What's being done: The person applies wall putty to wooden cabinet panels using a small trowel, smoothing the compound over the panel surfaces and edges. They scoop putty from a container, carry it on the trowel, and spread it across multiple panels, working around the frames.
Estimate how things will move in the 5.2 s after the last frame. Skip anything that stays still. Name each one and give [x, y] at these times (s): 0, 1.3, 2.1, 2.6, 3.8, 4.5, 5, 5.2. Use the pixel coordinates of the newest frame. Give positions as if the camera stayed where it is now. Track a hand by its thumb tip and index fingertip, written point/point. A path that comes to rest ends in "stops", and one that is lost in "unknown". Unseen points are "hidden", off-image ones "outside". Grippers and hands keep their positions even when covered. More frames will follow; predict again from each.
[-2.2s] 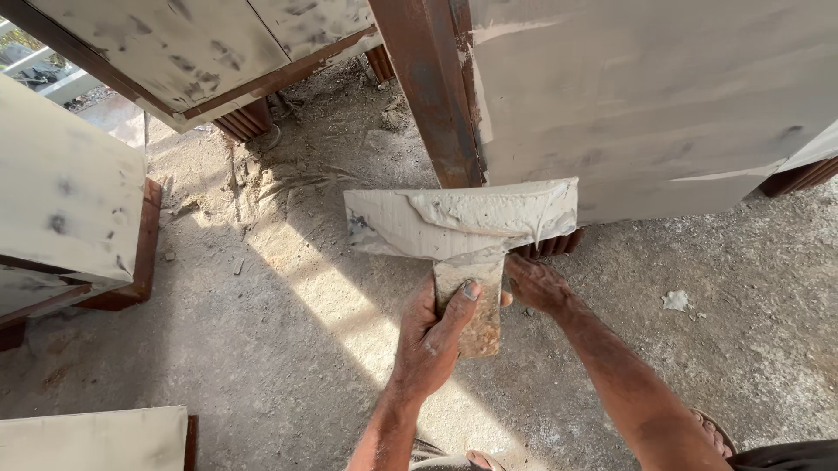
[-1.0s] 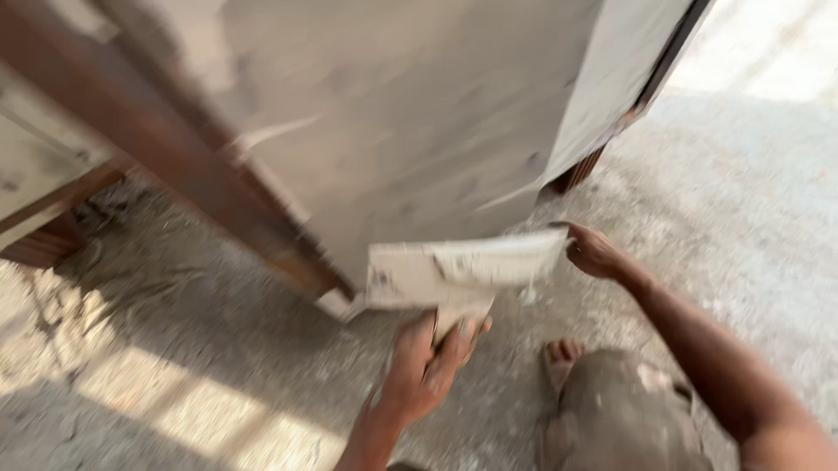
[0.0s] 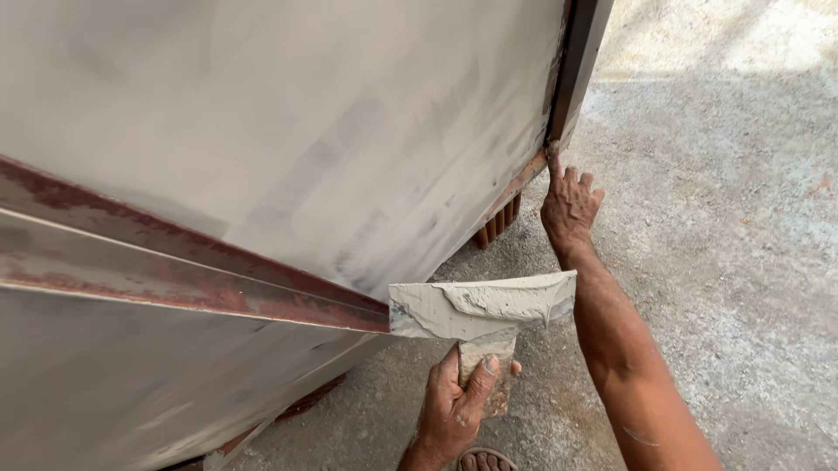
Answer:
wide putty knife: [484, 322] [475, 333] [476, 337] [480, 338] [556, 307] [550, 142] [552, 142] [546, 145]
left hand: [493, 359]/[504, 341] [482, 371]/[492, 357] [485, 375]/[494, 358] [489, 373]/[499, 360] [540, 329]/[545, 348] [538, 133]/[530, 64] [530, 78]/outside [537, 70]/outside
right hand: [564, 190]/[557, 143] [555, 190]/[551, 142] [552, 213]/[574, 159] [563, 197]/[560, 153] [563, 344]/[579, 288] [546, 189]/[546, 154] [540, 181]/[544, 142] [524, 186]/[538, 148]

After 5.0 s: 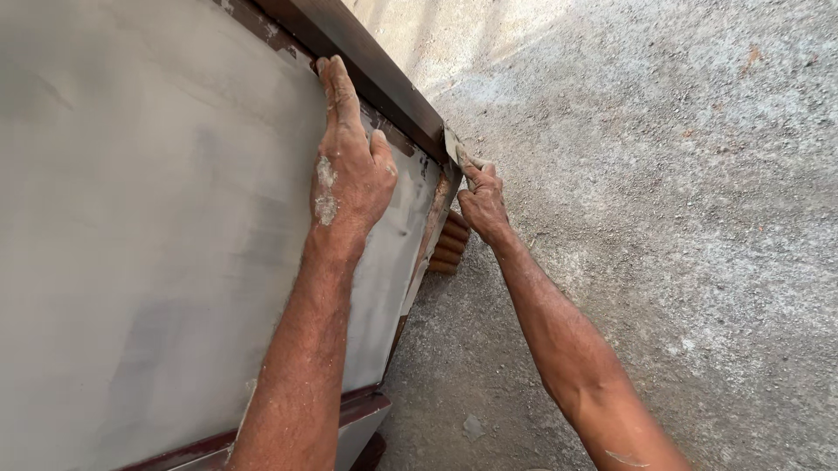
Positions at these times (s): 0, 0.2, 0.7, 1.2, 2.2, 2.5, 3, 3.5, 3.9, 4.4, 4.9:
wide putty knife: [458, 152] [455, 157] [458, 156] [458, 157] [454, 206] [468, 218] [456, 214] [459, 240] [424, 249] [440, 260] [432, 281]
left hand: [374, 134]/[330, 60] [371, 128]/[326, 48] [367, 133]/[326, 55] [365, 134]/[326, 52] [363, 135]/[328, 49] [364, 131]/[327, 49] [361, 129]/[328, 50] [358, 128]/[336, 45] [358, 126]/[331, 44] [398, 136]/[322, 52] [429, 213]/[370, 137]
right hand: [465, 192]/[452, 154] [454, 202]/[450, 162] [467, 199]/[456, 161] [466, 207]/[455, 172] [458, 176]/[452, 182] [474, 195]/[462, 195] [465, 188]/[455, 191] [468, 219]/[456, 222] [431, 238]/[427, 229] [449, 247]/[445, 231] [436, 253]/[427, 259]

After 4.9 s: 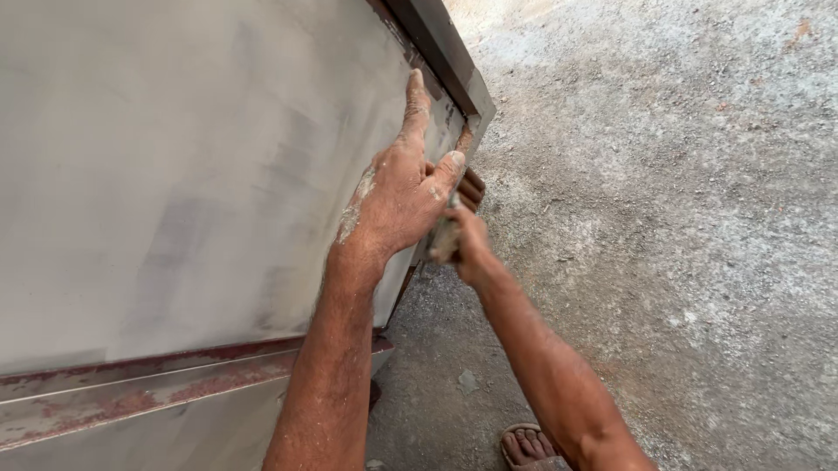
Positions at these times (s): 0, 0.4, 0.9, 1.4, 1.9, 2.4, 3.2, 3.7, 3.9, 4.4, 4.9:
wide putty knife: [443, 238] [461, 219] [442, 286] [441, 286] [447, 295] [579, 143] [471, 396] outside outside outside outside
left hand: [456, 156]/[404, 71] [444, 190]/[398, 111] [458, 218]/[415, 142] [438, 266]/[403, 199] [443, 289]/[415, 222] [430, 353]/[426, 304] outside outside outside outside outside
right hand: [449, 211]/[439, 216] [469, 204]/[460, 193] [449, 253]/[434, 242] [437, 268]/[429, 269] [444, 276]/[437, 269] [571, 169]/[601, 144] [500, 462]/[481, 368] outside outside outside outside/[306, 469]

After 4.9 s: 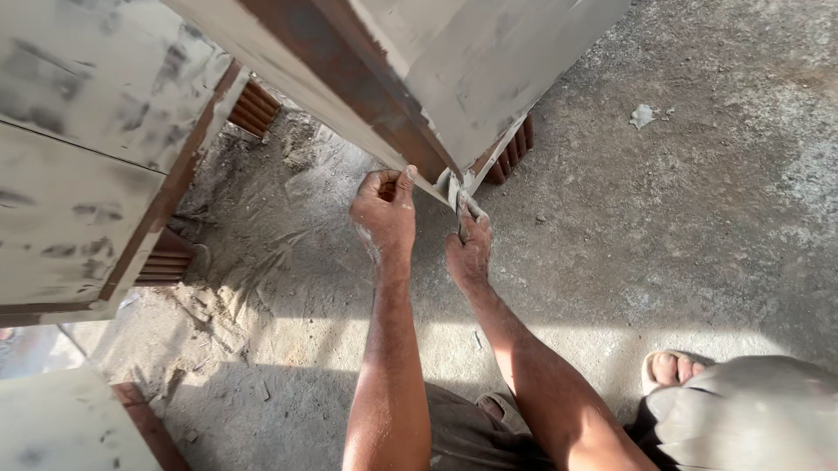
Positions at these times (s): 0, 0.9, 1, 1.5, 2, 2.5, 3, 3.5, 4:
wide putty knife: [460, 199] [445, 223] [438, 216] [461, 249] [472, 217] [444, 209] [455, 213] [433, 219] [448, 244]
left hand: [411, 168]/[400, 178] [382, 177]/[372, 182] [379, 178]/[368, 182] [389, 170]/[374, 177] [380, 167]/[369, 181] [377, 169]/[365, 183] [378, 170]/[368, 187] [360, 166]/[355, 187] [327, 171]/[343, 192]
right hand: [451, 234]/[461, 195] [442, 216]/[454, 205] [427, 215]/[437, 205] [466, 242]/[468, 234] [481, 198]/[469, 199] [456, 187]/[447, 186] [472, 201]/[460, 199] [433, 209]/[430, 205] [459, 232]/[447, 235]

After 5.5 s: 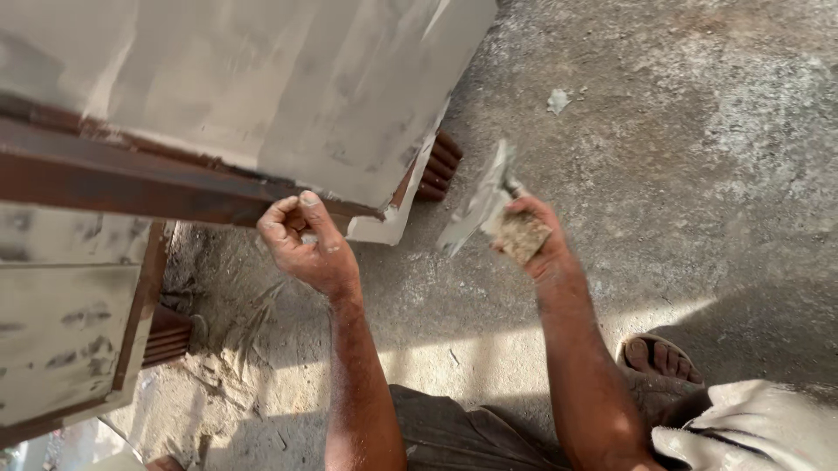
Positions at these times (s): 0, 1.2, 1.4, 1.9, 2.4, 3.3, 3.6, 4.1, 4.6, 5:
wide putty knife: [491, 209] [657, 103] [759, 74] [816, 79] [777, 63] [804, 65] [566, 146] [450, 169] [434, 166] [441, 169]
streaked grey puttied cabinet door: [262, 85] [262, 85] [262, 85] [262, 85] [262, 85] outside outside outside stops
left hand: [305, 199]/[299, 204] outside outside outside outside outside outside [402, 46]/[441, 50] [368, 63]/[415, 54] [358, 65]/[406, 48]
right hand: [510, 207]/[497, 193] [681, 133]/[680, 80] [782, 124]/[804, 55] outside outside/[837, 33] [832, 125]/outside [595, 149]/[575, 116] [457, 152]/[442, 134] [434, 145]/[432, 144] [451, 136]/[438, 140]

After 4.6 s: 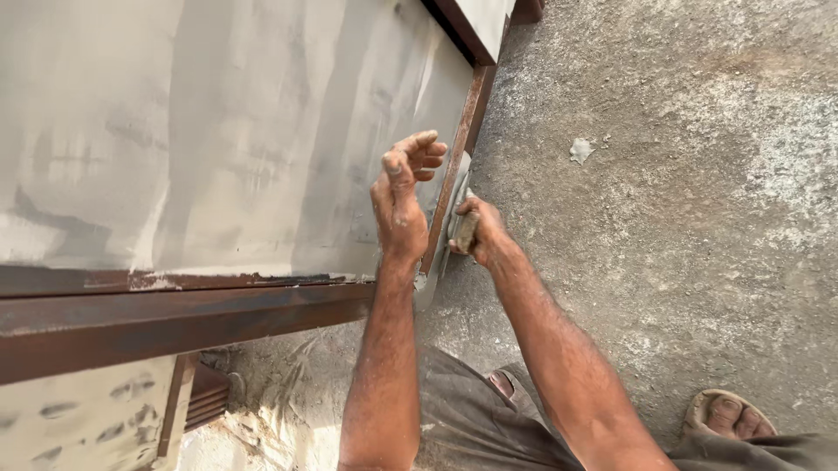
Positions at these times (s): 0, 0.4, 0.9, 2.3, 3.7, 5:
wide putty knife: [458, 225] [466, 229] [461, 233] [449, 254] [501, 267] [529, 277]
left hand: [390, 163]/[433, 139] [381, 170]/[425, 137] [384, 166]/[429, 136] [376, 179]/[425, 140] [401, 374]/[413, 302] [328, 403]/[298, 336]
right hand: [457, 206]/[454, 203] [473, 198]/[460, 200] [470, 214]/[457, 204] [441, 267]/[436, 246] [510, 294]/[500, 258] [529, 304]/[536, 281]

